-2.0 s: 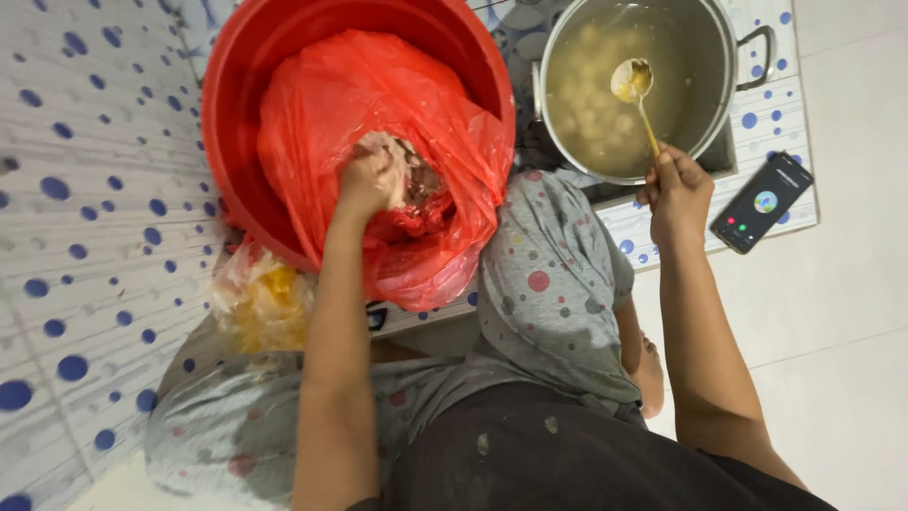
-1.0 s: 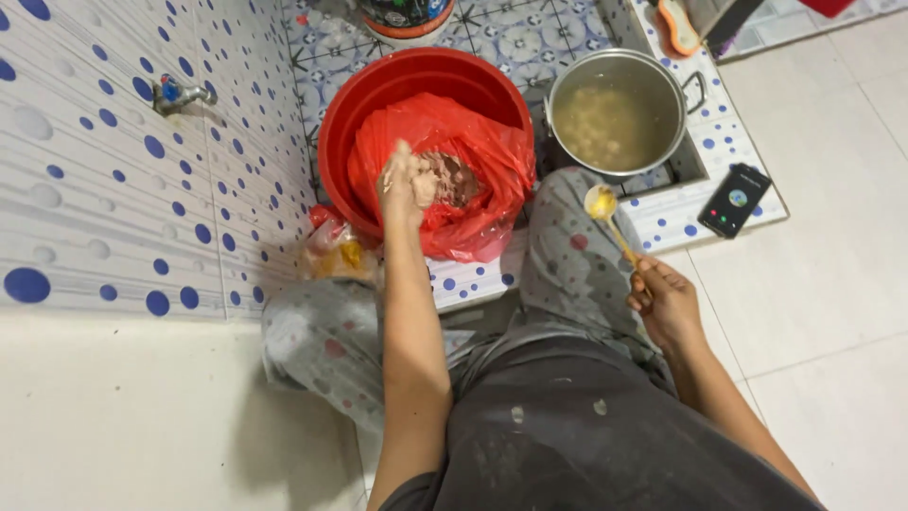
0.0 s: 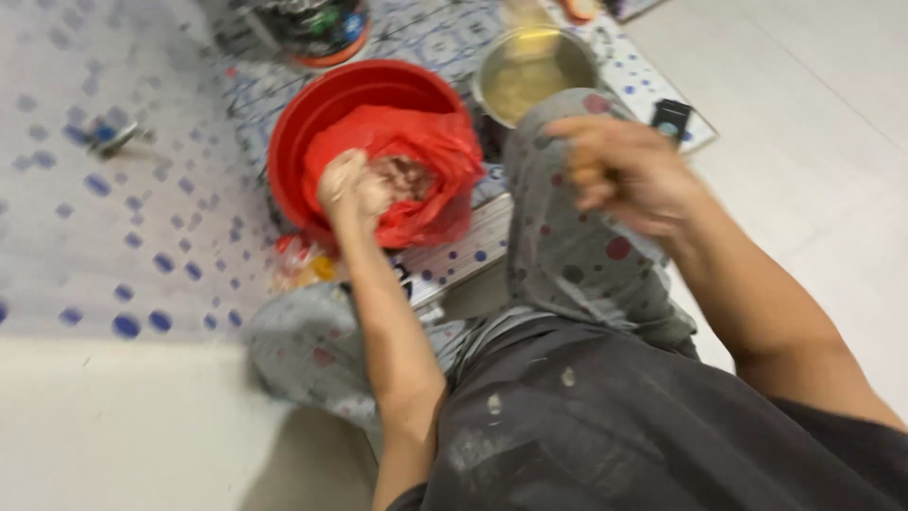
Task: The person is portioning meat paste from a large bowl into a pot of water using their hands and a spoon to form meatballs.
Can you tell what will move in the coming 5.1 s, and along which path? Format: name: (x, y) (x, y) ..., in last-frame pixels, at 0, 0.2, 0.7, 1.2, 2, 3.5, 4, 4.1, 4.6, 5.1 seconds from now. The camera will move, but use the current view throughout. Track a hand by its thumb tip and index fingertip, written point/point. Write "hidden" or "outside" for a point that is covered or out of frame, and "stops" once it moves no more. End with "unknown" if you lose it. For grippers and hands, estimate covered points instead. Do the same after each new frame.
gold metal spoon: (539, 57) (371, 84) hidden hidden (423, 64) (531, 92) (474, 130) (461, 164) (458, 168) (494, 160)
handful of pink meat paste: (363, 185) (359, 172) (376, 187) (393, 201) (393, 172) (408, 177) (404, 159) (402, 158) (390, 174) (399, 163)
pale meatball: hidden hidden hidden hidden (384, 161) (512, 88) hidden hidden hidden hidden
left hand: (361, 165)/(355, 152) (359, 149)/(357, 141) (356, 157)/(365, 175) (397, 171)/(387, 174) (411, 168)/(393, 157) (419, 166)/(416, 177) (403, 137)/(397, 147) (401, 137)/(394, 141) (406, 160)/(394, 160) (406, 150)/(403, 144)
right hand: (586, 138)/(558, 127) (461, 148)/(434, 155) outside outside (456, 88)/(445, 89) (557, 103)/(553, 104) (507, 139)/(501, 140) (490, 164)/(482, 167) (491, 170)/(483, 171) (517, 171)/(511, 169)

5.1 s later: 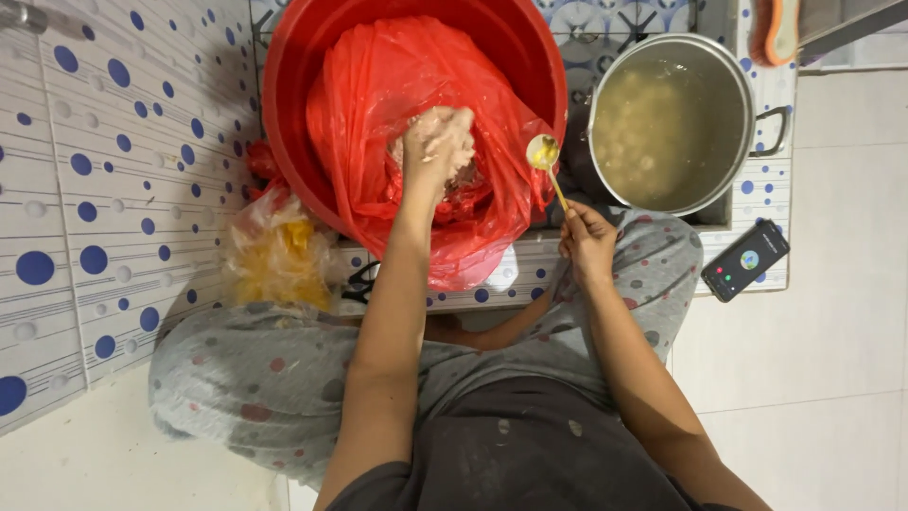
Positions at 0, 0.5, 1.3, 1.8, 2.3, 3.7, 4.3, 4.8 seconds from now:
gold metal spoon: (553, 180) (553, 176) (556, 160) (477, 149) (532, 182) (502, 194) (566, 171) (572, 165)
handful of pink meat paste: (444, 138) (437, 153) (434, 149) (442, 165) (457, 174) (447, 160) (449, 161) (452, 170)
pale meatball: hidden hidden hidden (439, 152) (510, 165) hidden hidden hidden
left hand: (461, 126)/(461, 114) (448, 149)/(454, 153) (463, 151)/(453, 128) (464, 162)/(464, 162) (466, 176)/(465, 174) (453, 146)/(456, 136) (449, 141)/(464, 136) (478, 168)/(467, 162)
right hand: (571, 211)/(566, 202) (570, 209)/(565, 199) (576, 201)/(571, 189) (523, 189)/(507, 174) (571, 212)/(562, 203) (548, 207)/(537, 206) (607, 199)/(596, 191) (611, 196)/(601, 188)

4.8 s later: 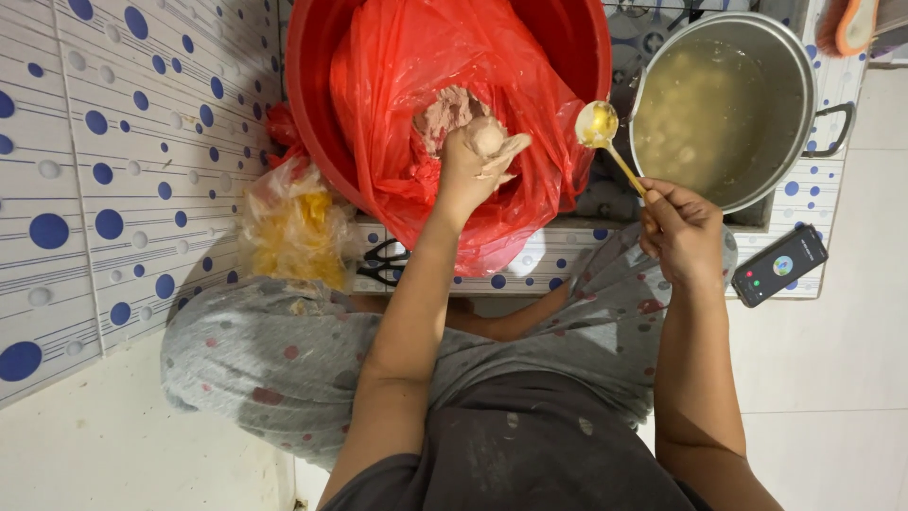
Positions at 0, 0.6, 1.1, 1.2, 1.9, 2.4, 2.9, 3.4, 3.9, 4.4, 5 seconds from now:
gold metal spoon: (614, 153) (655, 141) (582, 128) (559, 132) (539, 178) (715, 131) (537, 182) (509, 195) (483, 190) (518, 171) (626, 149)
handful of pink meat paste: (485, 148) (479, 149) (485, 141) (485, 144) (475, 160) (476, 150) (482, 157) (459, 142) (457, 146) (457, 142) (465, 142)
pale meatball: (487, 139) (477, 138) (482, 134) (483, 135) (509, 160) (690, 120) hidden hidden hidden hidden hidden
left hand: (512, 148)/(502, 140) (508, 146)/(501, 138) (509, 143)/(512, 126) (520, 150)/(517, 129) (498, 163)/(493, 157) (499, 149)/(483, 156) (478, 135)/(493, 126) (471, 109)/(453, 113) (425, 113)/(453, 128) (459, 134)/(455, 120) (465, 120)/(476, 125)
right hand: (652, 190)/(643, 181) (683, 187)/(673, 179) (625, 187)/(615, 168) (606, 188)/(591, 171) (585, 205)/(574, 197) (729, 166)/(725, 151) (575, 217)/(562, 208) (539, 235)/(526, 218) (543, 233)/(524, 218) (566, 213)/(541, 189) (647, 191)/(640, 177)

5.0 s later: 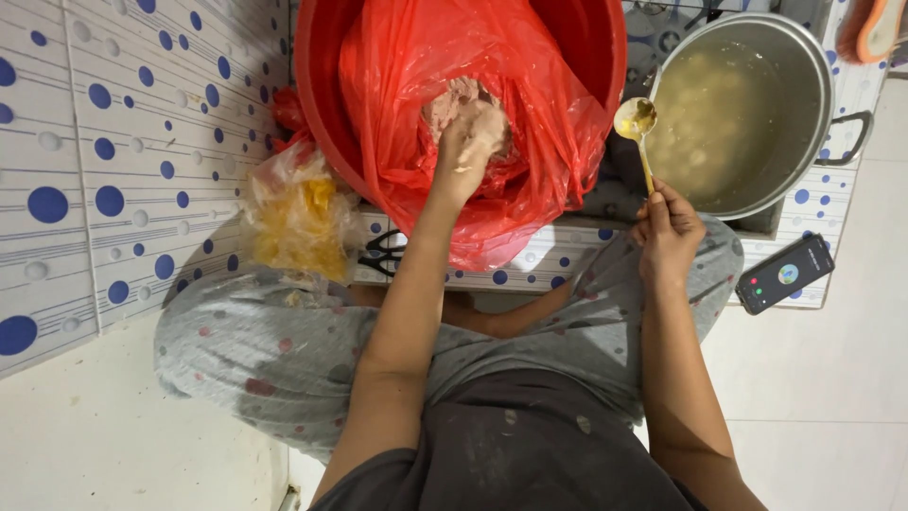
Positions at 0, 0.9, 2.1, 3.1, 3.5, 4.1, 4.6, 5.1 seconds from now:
gold metal spoon: (643, 150) (718, 150) (569, 124) (542, 175) (719, 146) (858, 243) (827, 295) (877, 288)
handful of pink meat paste: (480, 132) (492, 137) (496, 144) (482, 154) (481, 147) stops
pale meatball: hidden hidden (496, 128) (515, 153) (702, 121) hidden hidden hidden
left hand: (482, 110)/(492, 115) (499, 123)/(515, 123) (519, 136)/(514, 113) (504, 155)/(501, 152) (496, 145)/(491, 153) (501, 139)/(484, 149) (504, 148)/(497, 145) (502, 152)/(491, 155)
right hand: (660, 194)/(654, 179) (722, 197)/(717, 185) (615, 176)/(596, 158) (589, 211)/(579, 197) (733, 192)/(727, 175) (823, 279)/(810, 279) (803, 320)/(787, 320) (843, 311)/(824, 308)

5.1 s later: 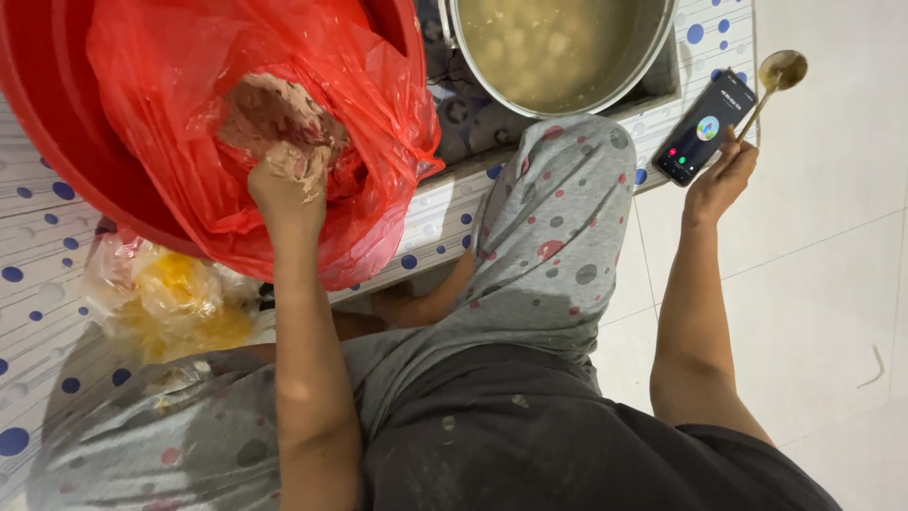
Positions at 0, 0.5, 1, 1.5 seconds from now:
gold metal spoon: (762, 102) (733, 110) (650, 70) (369, 204)
handful of pink meat paste: (295, 165) (294, 158) (304, 168) (306, 184)
left hand: (326, 155)/(314, 166) (324, 153)/(313, 155) (314, 145)/(314, 144) (293, 143)/(275, 145)
right hand: (739, 141)/(723, 145) (715, 148)/(704, 152) (652, 142)/(631, 148) (413, 235)/(394, 228)

